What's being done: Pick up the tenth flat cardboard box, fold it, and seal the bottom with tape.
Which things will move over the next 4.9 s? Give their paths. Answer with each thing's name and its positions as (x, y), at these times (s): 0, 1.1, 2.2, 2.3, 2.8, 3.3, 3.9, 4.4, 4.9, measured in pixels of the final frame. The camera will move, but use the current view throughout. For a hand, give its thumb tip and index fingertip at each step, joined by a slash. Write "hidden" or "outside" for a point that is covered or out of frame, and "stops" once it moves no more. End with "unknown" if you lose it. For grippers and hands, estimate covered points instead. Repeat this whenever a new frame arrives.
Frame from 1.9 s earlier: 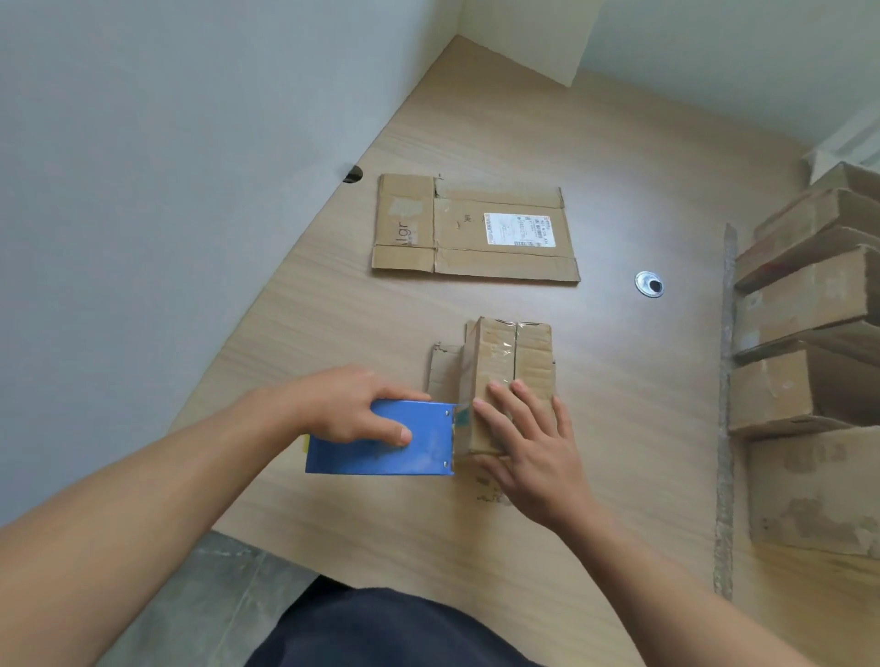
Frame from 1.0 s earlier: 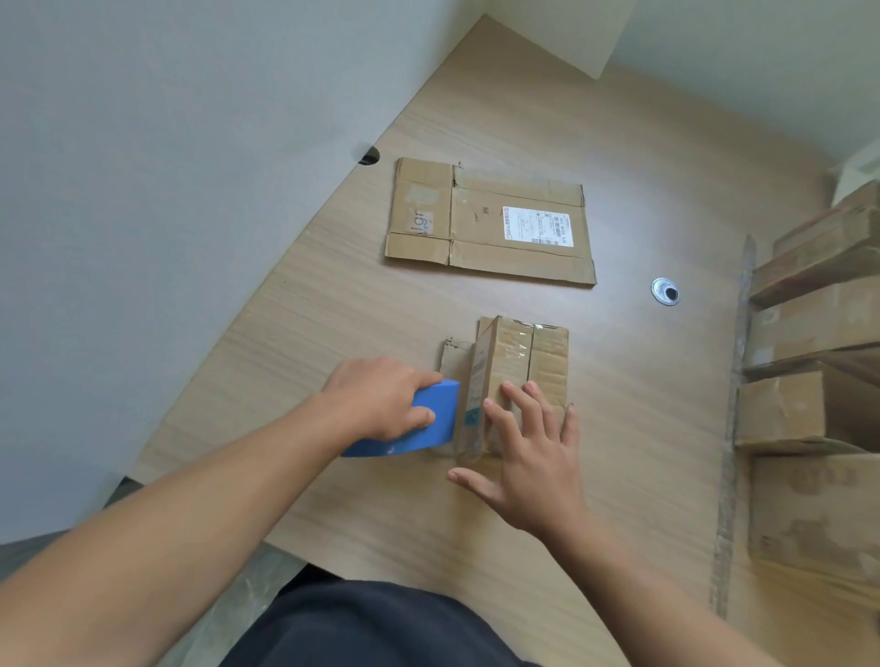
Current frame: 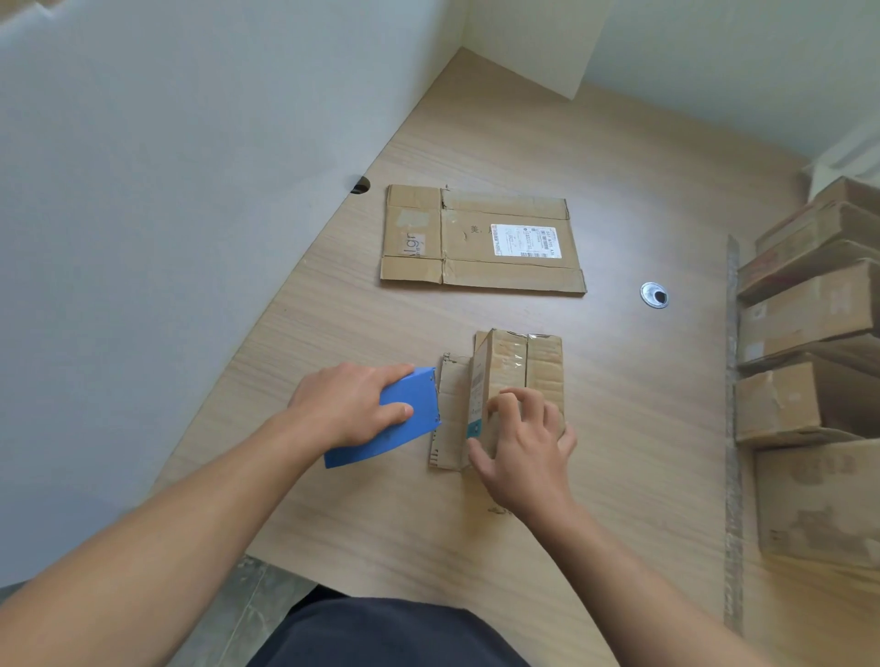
blue tape dispenser with yellow roll: (386, 419) (387, 399) (387, 384) (399, 382) (403, 377) (426, 387) (401, 419) (409, 406) (409, 403)
small cardboard box with teal label: (517, 399) (520, 399) (530, 412) (529, 394) (518, 385) (518, 385) (527, 392) stops
left hand: (408, 397)/(414, 355) (408, 378)/(416, 338) (399, 372)/(412, 319) (400, 381)/(420, 324) (396, 418)/(441, 378) (419, 435)/(464, 392) (436, 417)/(463, 389) (446, 405)/(454, 397) (448, 405)/(453, 393)
right hand: (469, 438)/(490, 413) (459, 438)/(492, 384) (458, 425)/(480, 373) (493, 429)/(478, 379) (493, 415)/(506, 358) (490, 403)/(495, 410) (578, 419)/(599, 449) (562, 433)/(580, 460) (545, 428)/(544, 439)

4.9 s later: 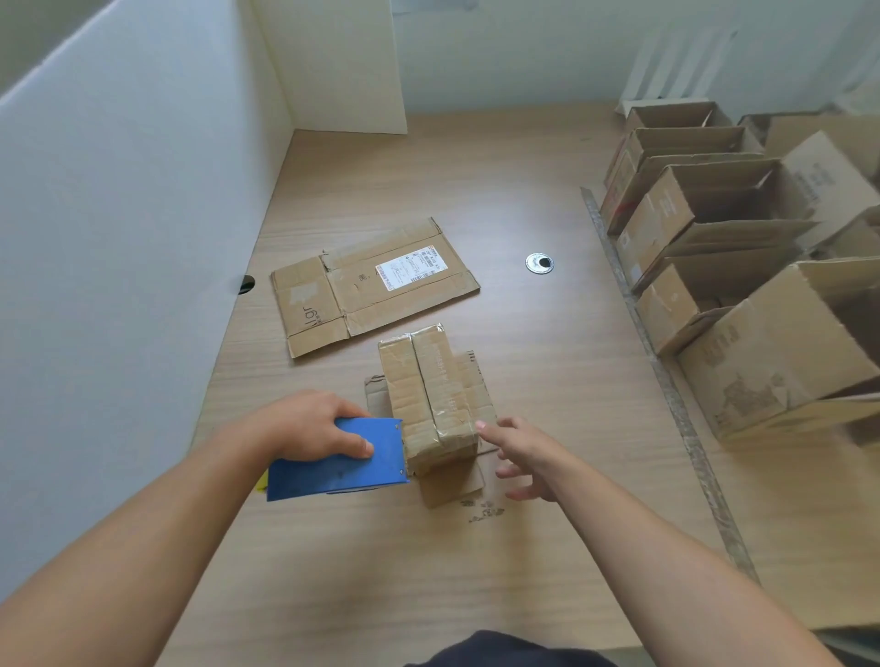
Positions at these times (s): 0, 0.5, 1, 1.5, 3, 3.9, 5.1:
blue tape dispenser with yellow roll: (337, 461) (336, 463) (334, 466) (339, 466) (384, 472) (336, 474) (285, 467)
small cardboard box with teal label: (428, 402) (429, 401) (424, 397) (422, 396) (397, 393) (397, 406) (413, 428)
left hand: (372, 446)/(377, 433) (373, 447)/(381, 429) (370, 449)/(382, 432) (374, 447)/(386, 423) (386, 442)/(378, 427) (315, 457)/(306, 419) (380, 406)/(378, 359)
right hand: (477, 423)/(487, 433) (475, 443)/(481, 435) (469, 443)/(475, 426) (462, 430)/(445, 383) (414, 454)/(403, 398) (396, 462)/(408, 401) (463, 477)/(445, 440)

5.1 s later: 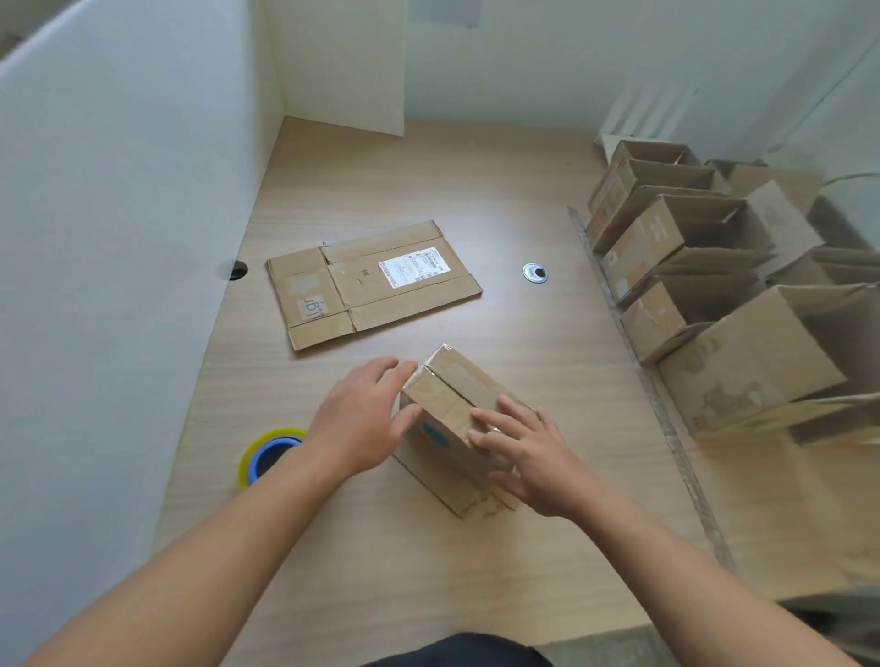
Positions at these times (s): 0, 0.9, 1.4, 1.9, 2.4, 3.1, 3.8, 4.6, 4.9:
small cardboard box with teal label: (461, 419) (504, 408) (510, 413) (519, 421) (513, 417) (516, 421) (524, 432) (547, 380) (567, 387)
left hand: (417, 399)/(412, 352) (471, 404)/(434, 371) (478, 418)/(433, 391) (497, 410)/(451, 384) (488, 395)/(442, 372) (477, 407)/(443, 389) (485, 432)/(464, 413) (496, 397)/(494, 368) (500, 402)/(518, 375)
right hand: (488, 471)/(469, 435) (564, 410)/(564, 424) (567, 404)/(569, 425) (540, 385)/(556, 360) (553, 370)/(542, 367) (546, 381)/(556, 371) (565, 405)/(566, 378) (589, 376)/(606, 346) (595, 367)/(586, 357)

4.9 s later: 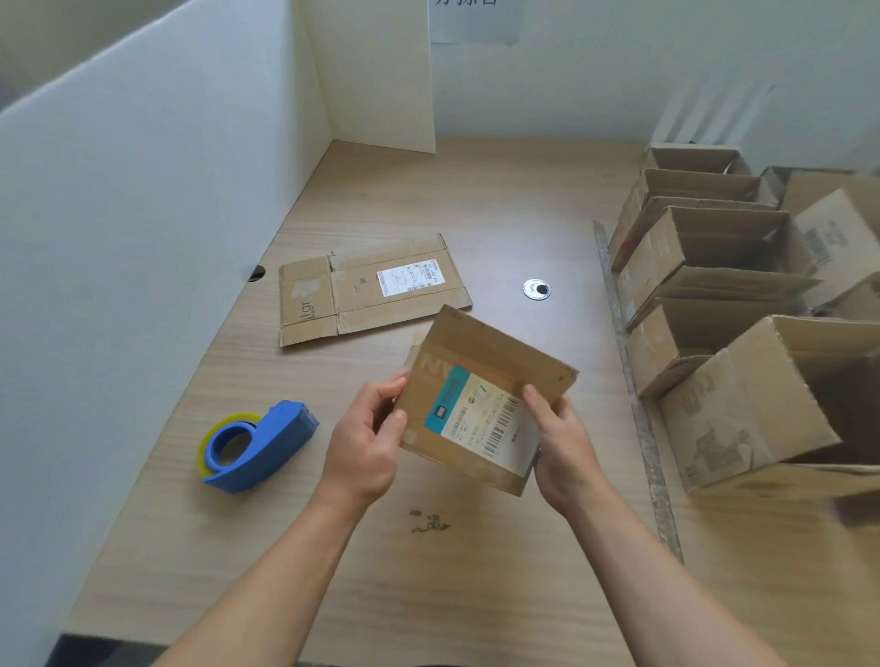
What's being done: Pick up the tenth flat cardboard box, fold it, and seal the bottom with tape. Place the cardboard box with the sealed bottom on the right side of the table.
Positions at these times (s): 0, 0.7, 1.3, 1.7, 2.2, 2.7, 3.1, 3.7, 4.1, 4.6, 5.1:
small cardboard box with teal label: (481, 406) (466, 433) (457, 446) (450, 444) (455, 433) (451, 428) (474, 444) (641, 574) (852, 666) outside outside
left hand: (400, 411)/(414, 385) (420, 412)/(400, 399) (396, 432)/(390, 402) (415, 489)/(386, 411) (415, 463)/(382, 405) (406, 449)/(399, 428) (423, 442)/(425, 429) (509, 514)/(511, 462) (679, 574)/(676, 520) outside outside
right hand: (524, 389)/(521, 378) (525, 411)/(528, 383) (517, 395)/(506, 394) (528, 404)/(510, 390) (520, 469)/(522, 394) (489, 463)/(512, 399) (511, 474)/(548, 411) (693, 665)/(761, 568) outside outside outside

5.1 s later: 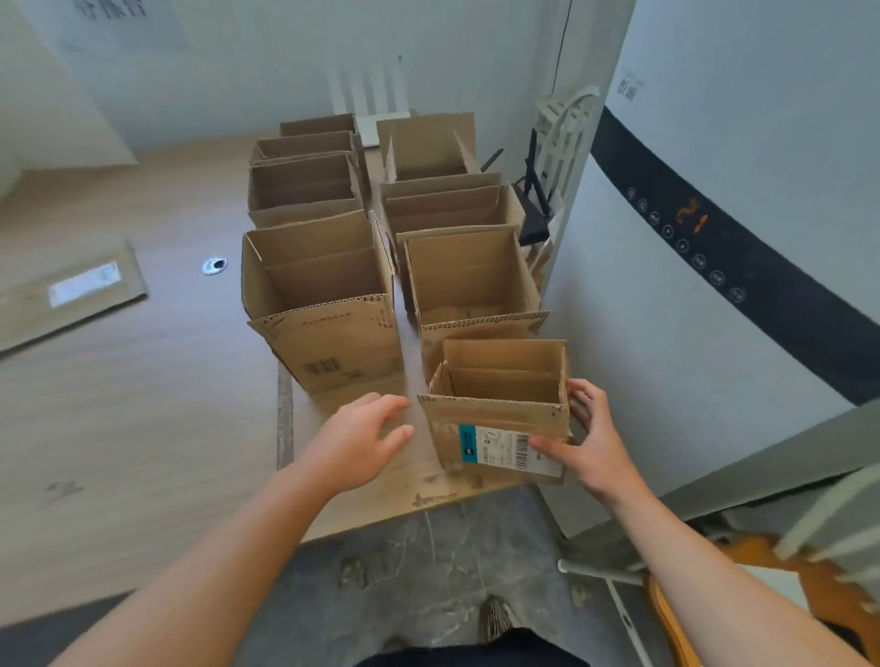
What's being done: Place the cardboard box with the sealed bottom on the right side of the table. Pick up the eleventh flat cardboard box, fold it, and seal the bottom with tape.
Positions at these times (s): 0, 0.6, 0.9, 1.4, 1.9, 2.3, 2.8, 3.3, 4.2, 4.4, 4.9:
small cardboard box with teal label: (499, 413) (491, 384) (509, 370) stops
long cardboard box with white label: (62, 298) (62, 298) (62, 298) (62, 298) (62, 298) (62, 298) (62, 298) (48, 311) (51, 319) (48, 339) (7, 387)
left hand: (410, 421)/(410, 393) (415, 428)/(402, 402) (421, 428)/(410, 402) (271, 471)/(265, 428) outside outside outside outside outside outside outside
right hand: (523, 439)/(560, 378) (535, 406)/(554, 352) (571, 411)/(575, 371) (362, 454)/(363, 414) (15, 496)/(58, 463) outside/(13, 362) outside/(30, 306) (87, 280)/(113, 271) (137, 282)/(122, 282) (88, 301)/(113, 316) (32, 362)/(42, 346)

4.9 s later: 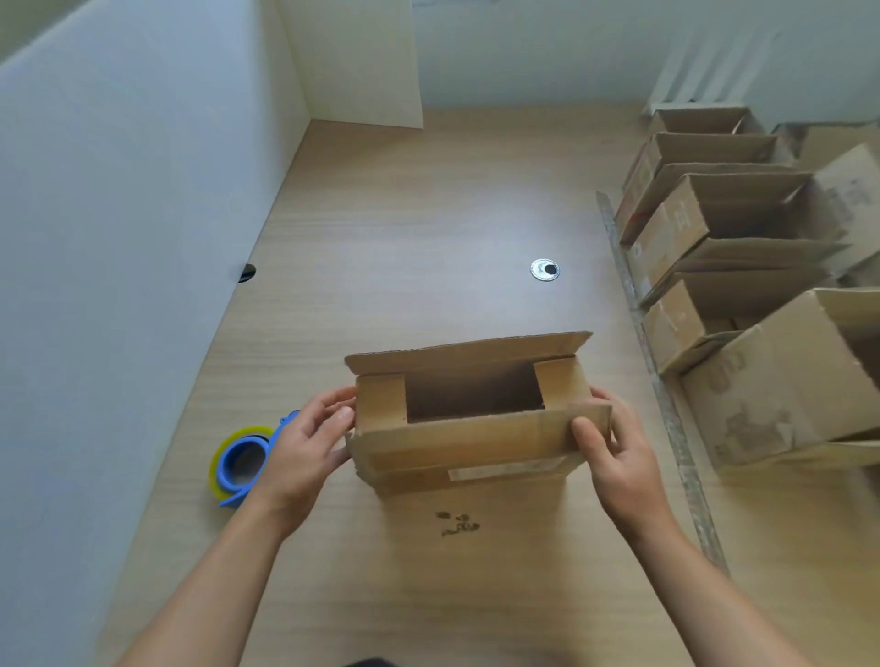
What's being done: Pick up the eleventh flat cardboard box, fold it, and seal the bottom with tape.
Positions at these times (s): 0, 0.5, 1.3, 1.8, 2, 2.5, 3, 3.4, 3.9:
blue tape dispenser with yellow roll: (256, 463) (256, 463) (256, 463) (256, 463) (256, 463) (256, 463) (266, 451) (274, 441) (333, 430)
long cardboard box with white label: (470, 417) (477, 416) (460, 408) (448, 478) (446, 470) (450, 464) (436, 469) (431, 471) (428, 475)
left hand: (357, 410)/(364, 391) (393, 422)/(358, 351) (378, 404)/(367, 381) (367, 479)/(353, 454) (365, 468)/(355, 448) (361, 466)/(354, 446) (292, 464)/(275, 411) (285, 448)/(269, 395) (329, 474)/(353, 413)
right hand: (573, 422)/(568, 398) (564, 407)/(588, 349) (548, 387)/(554, 347) (528, 463)/(525, 423) (522, 449)/(522, 416) (423, 469)/(426, 440) (421, 466)/(421, 431) (417, 465)/(420, 435) (427, 453)/(427, 406)

